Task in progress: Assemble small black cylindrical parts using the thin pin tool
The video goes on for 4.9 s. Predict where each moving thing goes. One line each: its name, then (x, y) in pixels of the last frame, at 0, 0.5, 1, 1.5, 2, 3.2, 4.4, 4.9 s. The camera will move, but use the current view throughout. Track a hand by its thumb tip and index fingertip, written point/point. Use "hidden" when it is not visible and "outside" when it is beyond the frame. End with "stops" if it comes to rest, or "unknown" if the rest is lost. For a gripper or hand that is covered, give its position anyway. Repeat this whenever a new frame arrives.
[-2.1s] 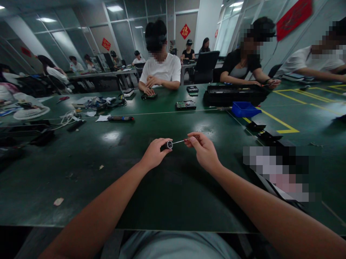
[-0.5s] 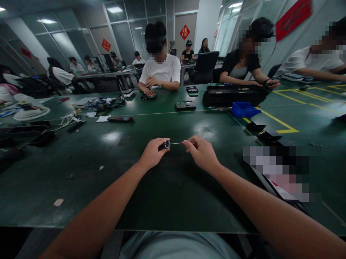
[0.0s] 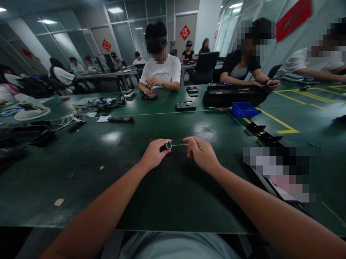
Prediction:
black cylindrical housing with silver rim: (166, 147) (167, 147) (167, 148) (168, 149) (164, 142) (160, 142) hidden hidden
left hand: (169, 150)/(172, 141) (171, 150)/(173, 141) (170, 150)/(173, 141) (170, 152)/(174, 143) (168, 146)/(168, 136) (165, 142)/(168, 140) unknown
right hand: (188, 137)/(182, 142) (189, 140)/(188, 138) (195, 133)/(193, 138) (192, 136)/(190, 139) (192, 136)/(190, 139) (193, 136)/(190, 138) (190, 137)/(188, 140) (190, 137)/(188, 140)

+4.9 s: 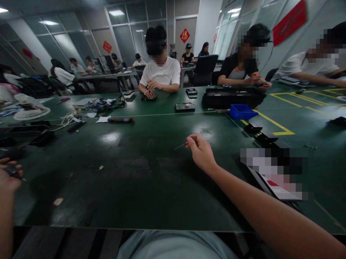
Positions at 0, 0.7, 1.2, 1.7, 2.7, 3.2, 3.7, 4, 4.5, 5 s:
black cylindrical housing with silver rim: hidden (66, 145) (126, 136) (170, 150) (165, 147) (164, 146) (163, 147) (164, 147) (165, 148) (167, 148)
right hand: (188, 138)/(186, 141) (188, 138)/(186, 141) (188, 138)/(186, 141) (186, 140)/(185, 140) (187, 139)/(185, 137) (186, 139)/(184, 139) (181, 142)/(186, 148) (183, 143)/(181, 145) (186, 141)/(182, 145) (192, 134)/(188, 138)

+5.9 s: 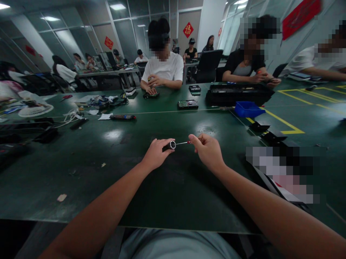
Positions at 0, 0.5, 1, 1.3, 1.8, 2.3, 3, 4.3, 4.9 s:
right hand: (189, 136)/(194, 146) (187, 140)/(186, 141) (189, 140)/(185, 141) (189, 139)/(189, 137) (197, 131)/(195, 137) (193, 134)/(191, 137) (185, 142)/(185, 141) (197, 130)/(195, 138) (192, 135)/(189, 140)

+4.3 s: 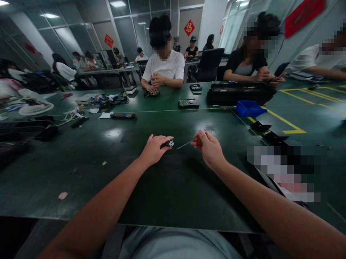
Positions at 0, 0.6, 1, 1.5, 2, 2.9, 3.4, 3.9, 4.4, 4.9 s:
black cylindrical housing with silver rim: (167, 144) (169, 146) (169, 147) (165, 140) (183, 155) (123, 137) (51, 149) (39, 156) (27, 163) (26, 162)
small round metal insert: (171, 143) (173, 146) (177, 148) (185, 156) hidden hidden hidden hidden hidden hidden
left hand: (169, 146)/(174, 138) (172, 150)/(175, 142) (171, 150)/(175, 142) (169, 142)/(169, 134) (186, 159)/(187, 152) (125, 128)/(128, 130) (52, 145)/(52, 139) unknown
right hand: (198, 129)/(196, 137) (193, 134)/(190, 139) (196, 134)/(193, 138) (199, 132)/(195, 135) (200, 132)/(196, 134) (197, 133)/(193, 136) (196, 134)/(192, 137) stops

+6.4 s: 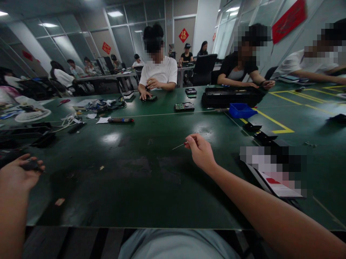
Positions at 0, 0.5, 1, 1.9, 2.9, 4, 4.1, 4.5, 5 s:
black cylindrical housing with silver rim: (32, 166) (61, 153) (136, 138) (166, 146) stops
left hand: (34, 163)/(29, 158) (62, 152)/(60, 144) (136, 136)/(138, 127) (169, 150)/(171, 141) (171, 151)/(172, 141) stops
right hand: (188, 137)/(186, 141) (188, 137)/(185, 141) (186, 137)/(185, 141) (186, 140)/(185, 142) (186, 138)/(186, 139) (182, 144)/(179, 139) (184, 141)/(180, 138) (187, 141)/(180, 142) (189, 134)/(187, 137)

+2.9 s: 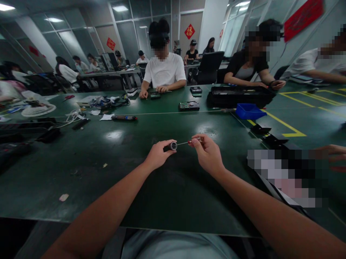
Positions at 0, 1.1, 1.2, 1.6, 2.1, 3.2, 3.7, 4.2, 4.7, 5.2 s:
right hand: (192, 139)/(191, 139) (187, 145)/(184, 140) (190, 142)/(185, 139) (193, 142)/(185, 143) (196, 135)/(193, 138) (190, 138)/(194, 149) (187, 143)/(189, 145) (190, 140)/(186, 145) (192, 141)/(187, 143) (197, 133)/(194, 139)

